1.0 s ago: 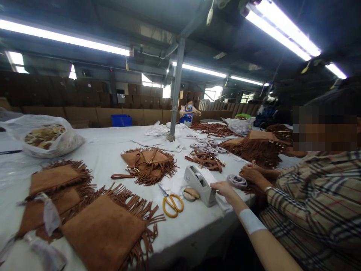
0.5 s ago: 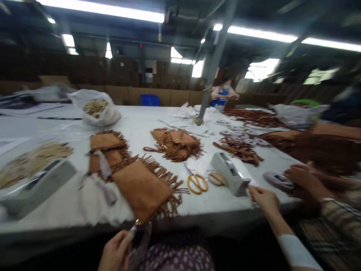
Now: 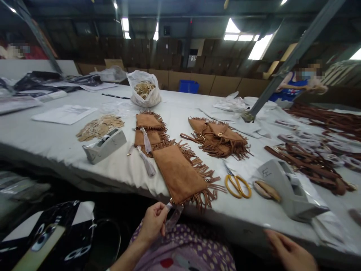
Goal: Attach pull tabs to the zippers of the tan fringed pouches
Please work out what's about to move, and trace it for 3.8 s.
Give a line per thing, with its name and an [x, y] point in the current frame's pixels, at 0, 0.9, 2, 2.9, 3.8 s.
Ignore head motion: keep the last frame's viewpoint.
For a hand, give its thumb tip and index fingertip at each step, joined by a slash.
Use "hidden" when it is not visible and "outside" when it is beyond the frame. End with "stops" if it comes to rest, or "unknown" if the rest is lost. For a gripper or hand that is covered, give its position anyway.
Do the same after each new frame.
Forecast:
translucent strap sleeve: [171, 215] [168, 214] [172, 214] [169, 208] [163, 222]
left hand: [169, 205]/[166, 215] [167, 207]/[168, 214] [168, 205]/[166, 215] [168, 204]/[167, 207] [158, 189]/[167, 198]

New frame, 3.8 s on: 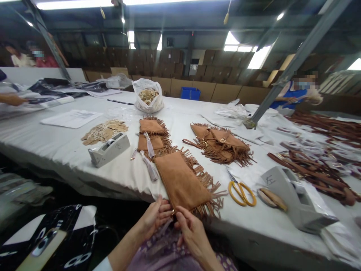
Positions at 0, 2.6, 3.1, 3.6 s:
tan fringed pouch: [182, 181] [161, 126] stops
tan fringed pouch: [224, 139] [235, 139] [235, 138] [231, 136]
translucent strap sleeve: [166, 230] hidden hidden [161, 138]
left hand: [161, 195]/[170, 205] [232, 146]/[226, 139] [235, 140]/[230, 142] [223, 142]/[219, 140]

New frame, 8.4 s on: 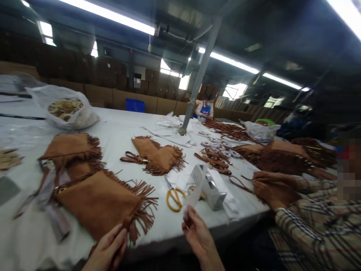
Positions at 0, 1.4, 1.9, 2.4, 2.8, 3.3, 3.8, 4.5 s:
tan fringed pouch: [100, 202] [94, 206] [94, 207] [93, 207] [93, 204] [91, 207] [89, 211] [88, 212]
translucent strap sleeve: [193, 199] [144, 224] [141, 226] [137, 233] [135, 245] outside outside outside
left hand: [130, 227]/[129, 238] [129, 235]/[129, 251] [126, 240]/[128, 251] [121, 257]/[124, 218] [110, 261]/[121, 252] outside outside outside
right hand: [192, 207]/[190, 209] [148, 221]/[150, 219] [142, 227]/[142, 226] [127, 243]/[128, 236] [114, 259]/[121, 248] outside [78, 260]/[79, 265] [88, 254]/[91, 266]

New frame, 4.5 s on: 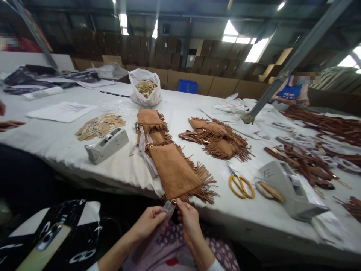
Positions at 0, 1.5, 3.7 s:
right hand: [178, 198]/[177, 206] [163, 205]/[166, 211] [177, 194]/[179, 201]

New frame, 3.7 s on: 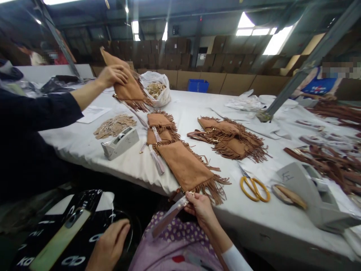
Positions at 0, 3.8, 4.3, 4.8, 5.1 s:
tan fringed pouch: [185, 166] [178, 175] [183, 171] stops
translucent strap sleeve: [169, 215] [172, 214] [177, 209] stops

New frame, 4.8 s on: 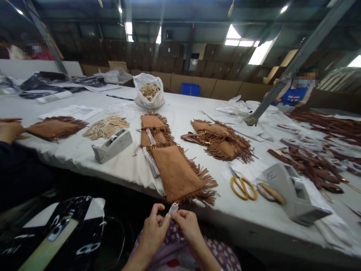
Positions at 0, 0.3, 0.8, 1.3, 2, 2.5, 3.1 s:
translucent strap sleeve: [173, 211] [173, 211] [174, 213] [174, 213] [176, 233] [180, 226] [179, 225]
left hand: [169, 215]/[168, 210] [171, 217]/[174, 212] [173, 212]/[175, 218] [176, 212]/[176, 225] [180, 210]/[173, 203] [178, 210]/[178, 216] [187, 205]/[188, 195]
right hand: [171, 210]/[175, 220] [172, 210]/[175, 220] [186, 210]/[184, 211] [175, 212]/[173, 207] [190, 202]/[188, 209] [193, 207]/[193, 208] [188, 200]/[183, 202]

